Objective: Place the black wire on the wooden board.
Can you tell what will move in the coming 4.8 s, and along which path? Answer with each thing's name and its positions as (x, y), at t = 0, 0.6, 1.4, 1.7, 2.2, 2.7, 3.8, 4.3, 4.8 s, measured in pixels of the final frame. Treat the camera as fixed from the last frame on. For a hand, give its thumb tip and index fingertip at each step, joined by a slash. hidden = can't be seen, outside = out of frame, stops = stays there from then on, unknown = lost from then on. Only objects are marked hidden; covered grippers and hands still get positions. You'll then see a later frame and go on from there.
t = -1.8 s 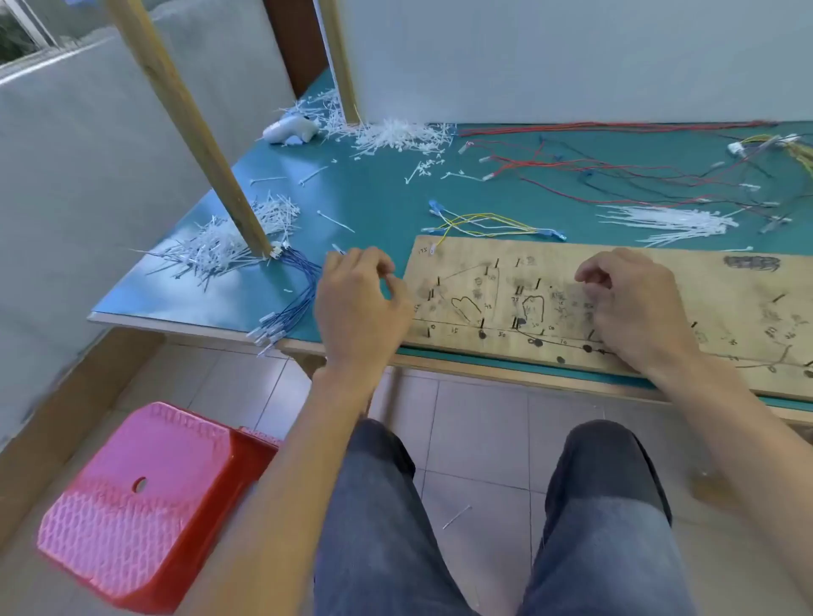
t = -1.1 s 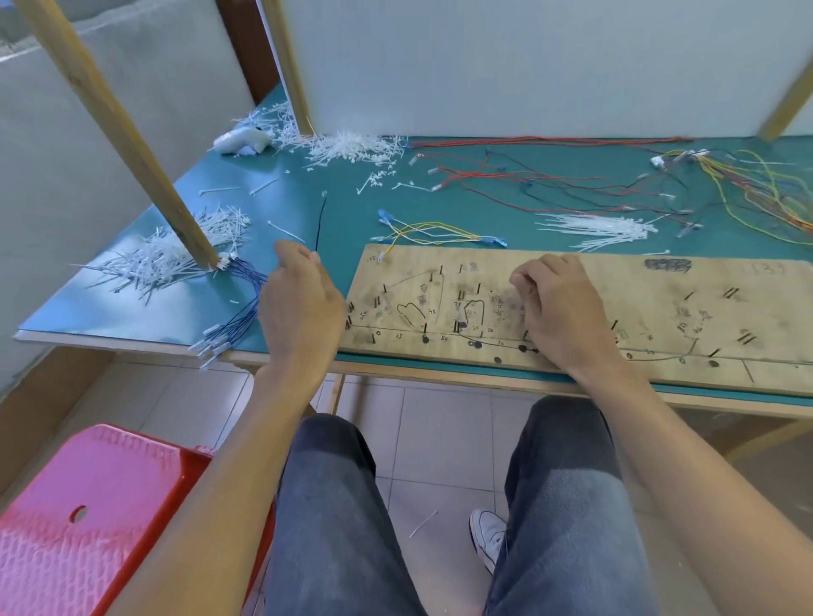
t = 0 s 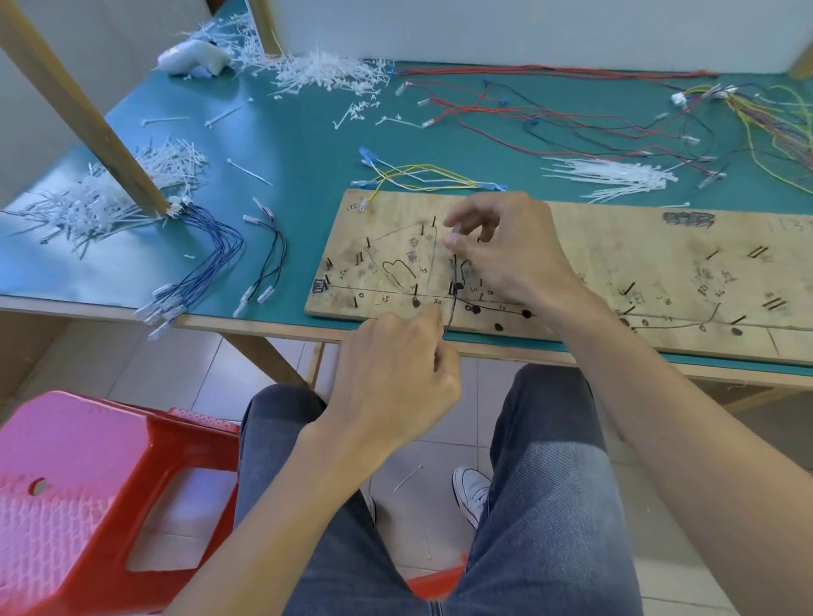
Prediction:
short black wire: (453, 290) (454, 292) (438, 295) (432, 293) (436, 285) stops
blue wire pair with white connector: hidden hidden hidden hidden hidden (166, 154) (282, 186) (361, 145) (407, 185)
left hand: (436, 343)/(431, 348) (433, 340)/(415, 350) (275, 221)/(271, 229) (236, 234)/(231, 243) (202, 180)/(195, 189) (146, 156)/(154, 156) (280, 133)/(283, 131) (139, 167)/(164, 124) (154, 130)/(206, 94)
right hand: (445, 237)/(446, 228) (445, 260)/(454, 229) (442, 258)/(451, 234) (440, 258)/(446, 235) (440, 253)/(447, 238) (441, 250)/(447, 237) (286, 103)/(284, 122) (347, 83)/(339, 61) (395, 135)/(384, 113)

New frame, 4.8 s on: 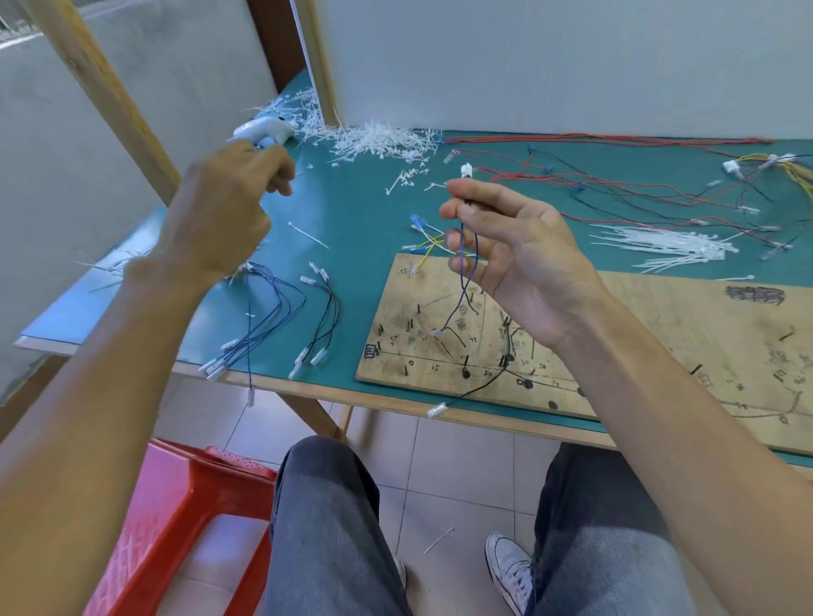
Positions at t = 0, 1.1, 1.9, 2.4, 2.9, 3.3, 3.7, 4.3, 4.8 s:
blue wire pair with white connector: (465, 264) (502, 285) (504, 308) (491, 327) (484, 327) (478, 339) (482, 341) (449, 359) (443, 347)
left hand: (236, 209)/(283, 178) (247, 280)/(244, 271) (451, 342)/(456, 370) (463, 371)/(461, 405) (464, 365)/(456, 402) (453, 377)/(440, 413) (464, 376)/(449, 409) (400, 330)/(394, 353) (406, 307)/(407, 318)
right hand: (456, 220)/(445, 199) (500, 237)/(490, 215) (514, 226)/(514, 237) (490, 267)/(493, 262) (470, 281)/(478, 270) (471, 295)/(475, 273) (468, 315)/(477, 278) (456, 363)/(460, 363) (455, 358)/(451, 360)

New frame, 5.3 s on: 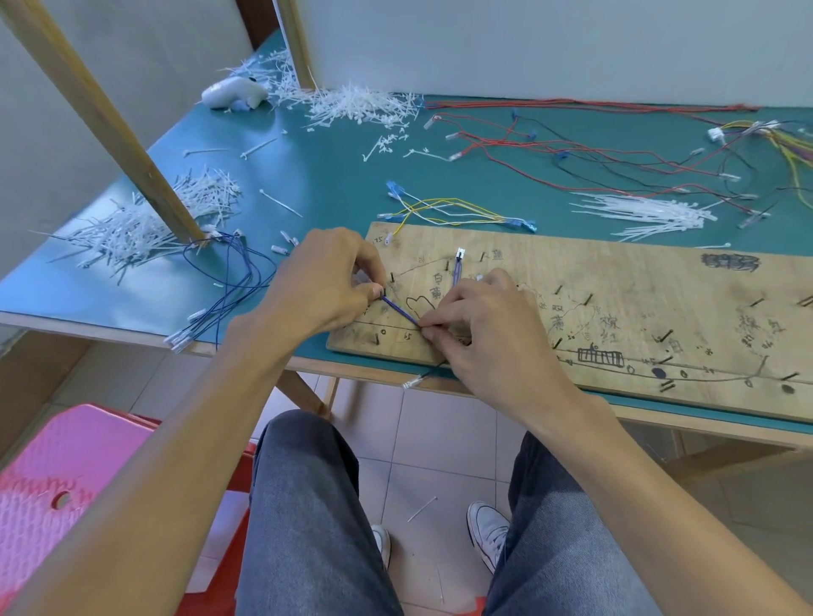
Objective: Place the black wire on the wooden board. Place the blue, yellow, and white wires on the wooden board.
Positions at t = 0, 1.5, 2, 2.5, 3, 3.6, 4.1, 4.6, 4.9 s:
blue wire pair with white connector: (406, 315) (449, 323) stops
yellow and white wire with blue connectors: (447, 205) (476, 153) (493, 110) (451, 147) (456, 205) (439, 200) (430, 221) (435, 248) (440, 272)
left hand: (379, 288)/(385, 286) (413, 267)/(423, 268) (429, 171)/(413, 178) (407, 183)/(434, 213) (397, 255)/(412, 287) (398, 234)/(419, 264) (428, 268)/(440, 271) (433, 299)/(445, 315) (416, 339)/(426, 351)
right hand: (426, 324)/(414, 323) (523, 162)/(521, 163) (527, 82)/(527, 88) (458, 133)/(473, 113) (451, 191)/(456, 183) (452, 189)/(462, 189) (443, 198)/(450, 202) (443, 224)/(453, 214) (441, 250)/(450, 239)

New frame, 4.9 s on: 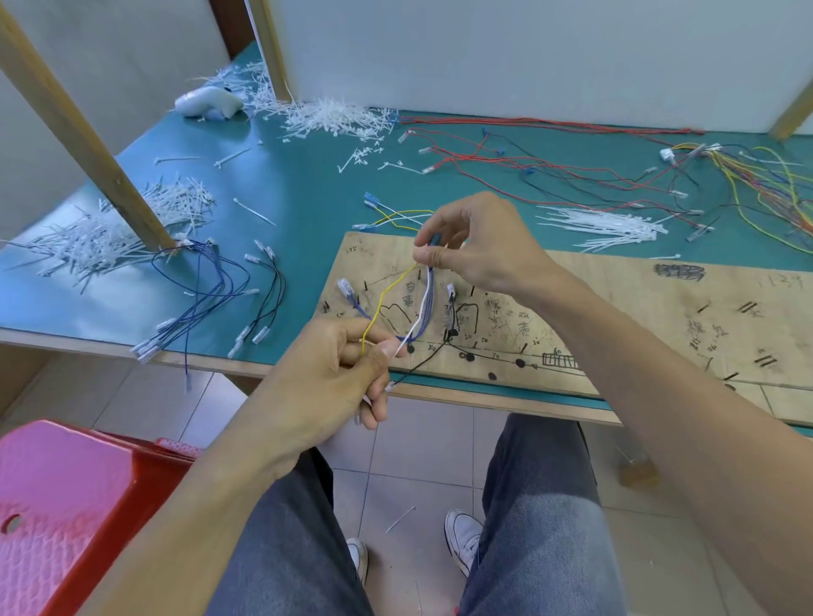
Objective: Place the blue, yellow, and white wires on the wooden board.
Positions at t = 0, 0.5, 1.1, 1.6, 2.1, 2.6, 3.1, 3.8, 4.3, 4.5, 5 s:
yellow and white wire with blue connectors: (406, 279) (405, 280) (401, 295) (370, 338) (389, 348) (384, 354) (412, 337) (421, 305) (421, 304) (422, 303) (423, 297)
left hand: (388, 345)/(397, 357) (396, 345)/(389, 327) (377, 354)/(371, 344) (376, 351)/(382, 361) (355, 345)/(352, 352) (363, 343)/(357, 350) (357, 350)/(373, 324) (424, 358)/(434, 344) (431, 352)/(441, 343) (426, 362)/(442, 348) (429, 364)/(440, 361)
right hand: (413, 259)/(421, 248) (409, 273)/(428, 256) (419, 280)/(409, 281) (387, 339)/(371, 330) (415, 352)/(417, 353) (401, 352)/(399, 353) (426, 376)/(417, 362) (449, 351)/(449, 348) (453, 344)/(453, 338) (449, 326)/(463, 326) (448, 310)/(456, 292)

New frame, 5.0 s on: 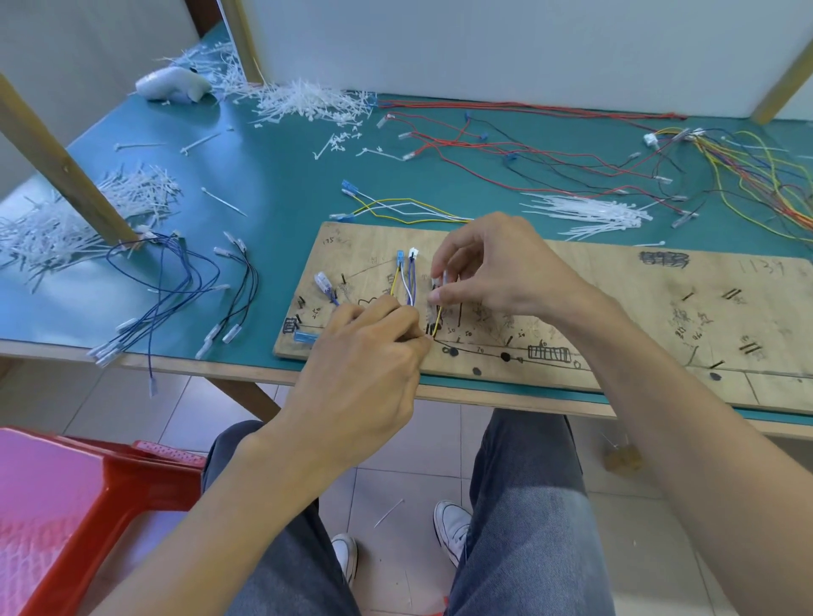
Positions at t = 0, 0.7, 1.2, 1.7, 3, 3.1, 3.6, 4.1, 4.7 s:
blue wire pair with white connector: (414, 287) (414, 287) (414, 287) (414, 287) (371, 327) (364, 320) (366, 317) (362, 317) (373, 329)
yellow and white wire with blue connectors: (404, 290) (402, 289) (402, 292) (403, 288) (373, 328) (369, 323) (367, 320) (363, 320) (383, 328)
left hand: (411, 360)/(422, 356) (407, 355)/(423, 352) (413, 348)/(426, 346) (409, 356)/(428, 344) (333, 309)/(331, 317) (327, 305)/(331, 308) (329, 284)/(337, 284) (321, 291)/(343, 292) (370, 304)/(387, 298)
right hand: (430, 303)/(438, 284) (421, 274)/(430, 275) (412, 274)/(426, 275) (417, 275)/(419, 267) (383, 340)/(378, 331) (382, 331)/(380, 334) (380, 330)/(374, 329) (380, 329)/(380, 325) (397, 312)/(403, 298)

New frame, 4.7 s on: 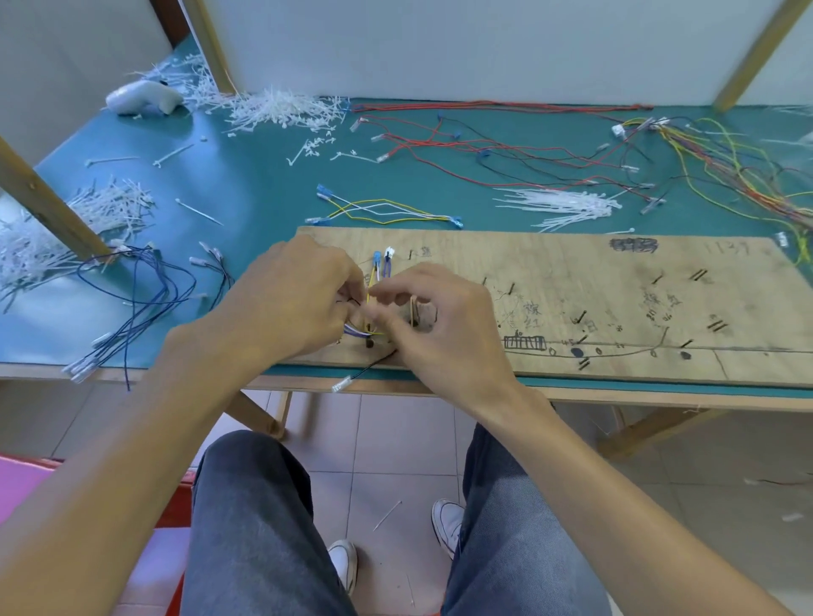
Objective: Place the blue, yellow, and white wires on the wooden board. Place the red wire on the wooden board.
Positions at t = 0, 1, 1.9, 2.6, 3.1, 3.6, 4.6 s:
blue wire pair with white connector: (358, 331) (375, 332) (350, 362) stops
yellow and white wire with blue connectors: (368, 330) (371, 332) (344, 354) stops
long red wire: hidden hidden hidden hidden (518, 104) (517, 104) (569, 19)
left hand: (348, 304)/(364, 298) (348, 305)/(363, 303) (423, 108)/(434, 111) (422, 110)/(419, 102) (423, 108)/(422, 106) (414, 108)/(423, 105) outside/(504, 9)
right hand: (372, 310)/(377, 296) (439, 231)/(444, 251) (461, 208)/(497, 225) (465, 202)/(492, 227) (465, 202)/(494, 227) (468, 203)/(495, 226) (546, 114)/(509, 146)

